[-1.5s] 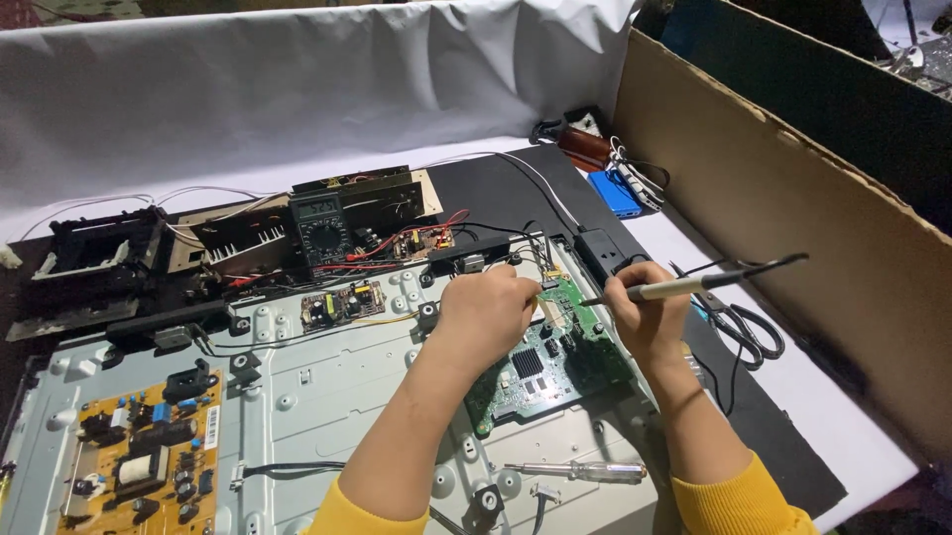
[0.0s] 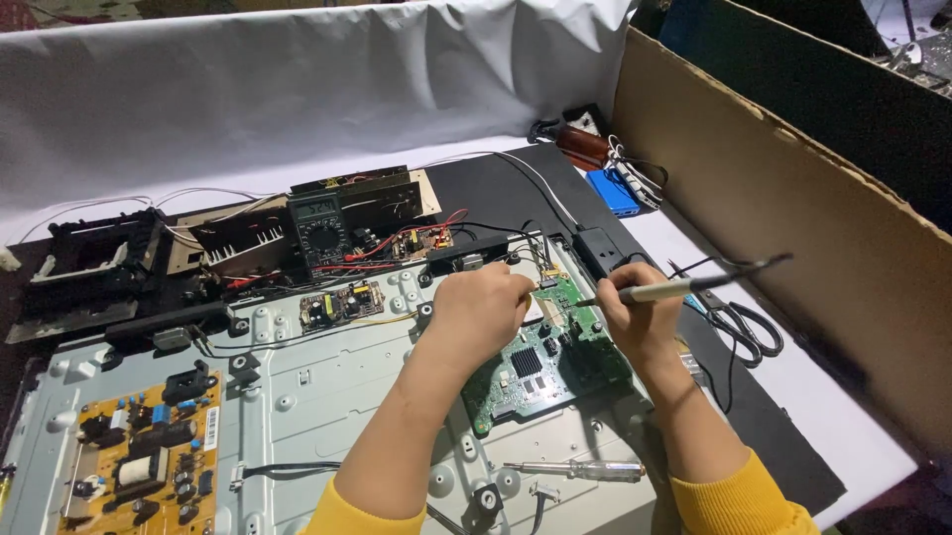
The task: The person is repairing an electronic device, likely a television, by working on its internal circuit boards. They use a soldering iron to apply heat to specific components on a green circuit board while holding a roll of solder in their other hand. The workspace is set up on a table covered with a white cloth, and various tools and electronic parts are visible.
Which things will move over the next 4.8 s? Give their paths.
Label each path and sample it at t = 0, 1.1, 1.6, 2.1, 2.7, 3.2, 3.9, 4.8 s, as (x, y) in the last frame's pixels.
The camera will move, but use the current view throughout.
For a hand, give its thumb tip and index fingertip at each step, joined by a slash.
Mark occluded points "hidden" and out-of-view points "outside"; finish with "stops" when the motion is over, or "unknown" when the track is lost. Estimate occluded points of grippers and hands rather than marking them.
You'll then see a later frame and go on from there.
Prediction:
soldering iron with white handle: (649, 293) (638, 295) (643, 298) (637, 296) (637, 297) (624, 298) (615, 299) (654, 300)
small yellow roll of solder wire: (525, 302) (522, 300) (521, 299) (521, 300) (509, 292) (493, 289) (499, 291) (504, 298)
left hand: (520, 299)/(527, 296) (517, 299)/(525, 295) (518, 298)/(526, 295) (518, 302)/(526, 296) (505, 292)/(515, 287) (485, 283)/(495, 282) (489, 288)/(498, 286) (495, 292)/(507, 292)
right hand: (604, 278)/(603, 289) (591, 282)/(592, 292) (598, 283)/(598, 295) (595, 287)/(594, 295) (591, 278)/(592, 286) (570, 285)/(576, 284) (563, 288)/(569, 286) (609, 275)/(602, 295)

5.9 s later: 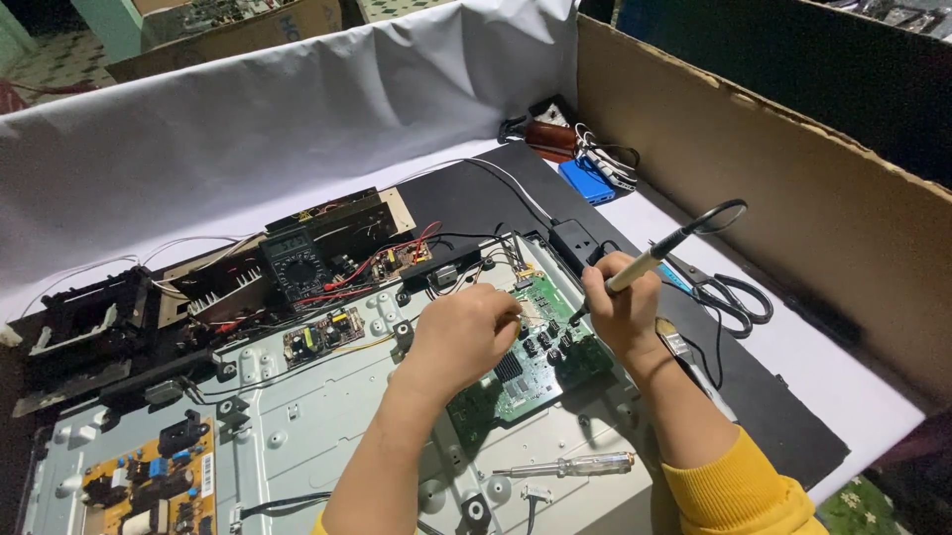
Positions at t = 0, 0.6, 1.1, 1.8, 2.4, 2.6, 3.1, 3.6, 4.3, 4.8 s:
left hand: (512, 321)/(518, 312) (519, 324)/(522, 317) (517, 326)/(523, 316) (517, 328)/(523, 319) (516, 328)/(520, 327) (521, 331)/(522, 333) (525, 331)/(524, 336) (521, 340)/(528, 340) stops

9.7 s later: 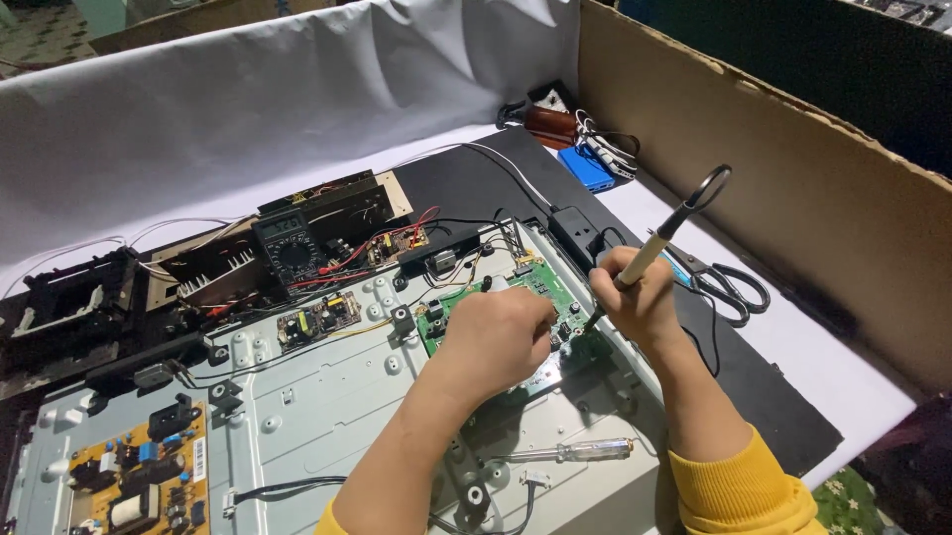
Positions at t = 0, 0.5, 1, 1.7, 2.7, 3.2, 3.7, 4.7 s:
soldering iron with white handle: (635, 266) (636, 267) (637, 267) (637, 267) (637, 269) (639, 270) (627, 288) (624, 295)
left hand: (541, 330)/(541, 334) (543, 327)/(546, 331) (544, 328)/(550, 329) (546, 330)/(552, 328) (539, 330)/(550, 326) (536, 329)/(544, 330) (528, 326)/(523, 338) (526, 324)/(519, 338)
right hand: (596, 269)/(600, 293) (594, 266)/(599, 294) (599, 268)/(603, 293) (596, 274)/(601, 295) (592, 277)/(599, 298) (592, 279)/(598, 298) (576, 289)/(586, 308) (569, 293)/(585, 312)

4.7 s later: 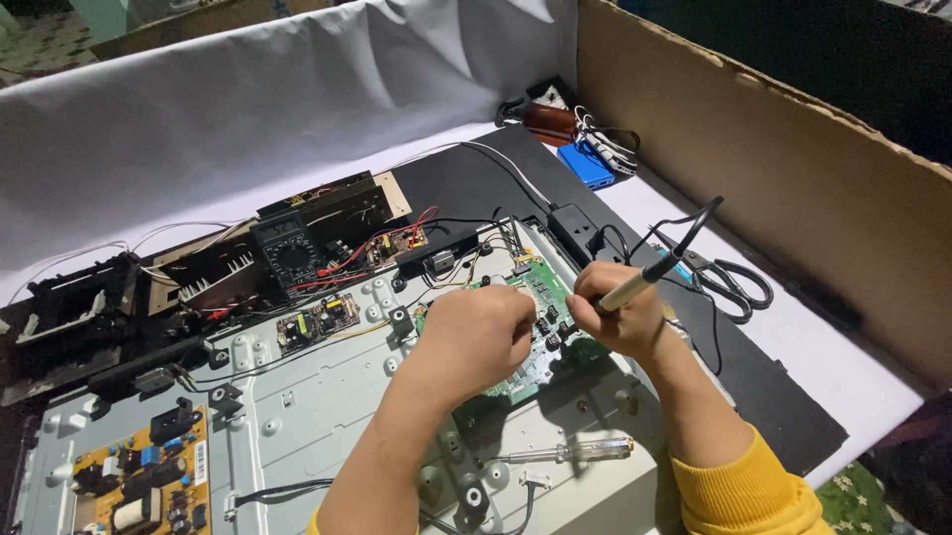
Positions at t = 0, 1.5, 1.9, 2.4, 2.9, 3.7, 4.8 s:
soldering iron with white handle: (622, 294) (615, 298) (614, 296) (627, 288) (625, 267) (593, 292) (596, 294)
left hand: (522, 325)/(516, 340) (504, 324)/(496, 335) (503, 322)/(498, 334) (500, 315)/(493, 325) (470, 308)/(467, 324) (469, 300)/(465, 320) (459, 304)/(456, 320)
right hand: (566, 293)/(584, 313) (554, 301)/(571, 313) (552, 299)/(570, 311) (557, 294)/(571, 305) (557, 285)/(565, 282) (542, 307)/(545, 297) (541, 308)/(545, 298)

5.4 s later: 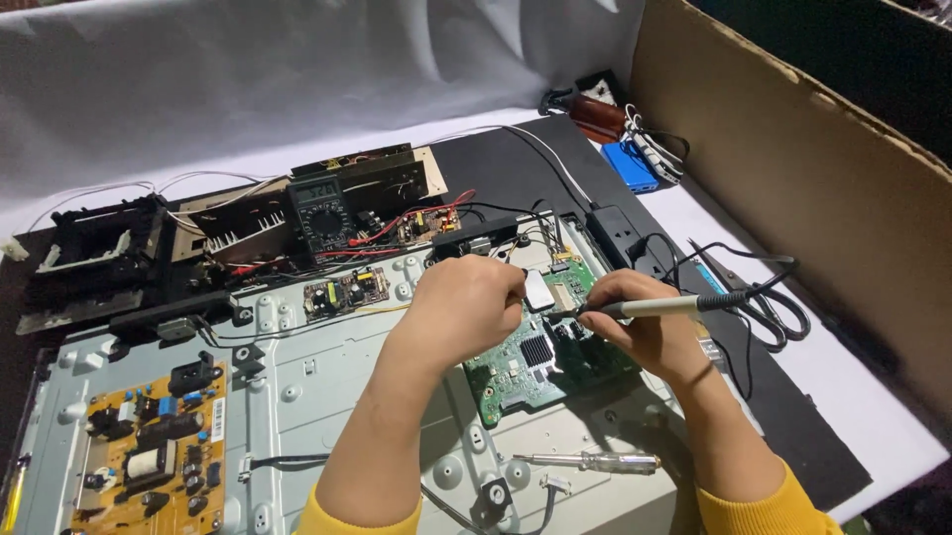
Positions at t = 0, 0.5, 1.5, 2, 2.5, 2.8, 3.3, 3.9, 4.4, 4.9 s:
soldering iron with white handle: (647, 308) (648, 306) (646, 308) (635, 313) (634, 313) (636, 316) (643, 305) (627, 316) (622, 319) (618, 322)
left hand: (505, 299)/(505, 314) (504, 299)/(506, 310) (490, 299)/(486, 311) (488, 298)/(483, 311) (490, 299)/(485, 311) (489, 296)/(486, 307) (467, 298)/(471, 295) (456, 334)/(465, 329) (463, 339)/(469, 330) (463, 338)/(469, 329)
right hand: (583, 312)/(588, 303) (583, 312)/(587, 303) (583, 313)/(580, 299) (579, 317)/(575, 301) (580, 317)/(575, 301) (578, 317)/(571, 303) (582, 312)/(575, 297) (576, 320)/(566, 303) stops

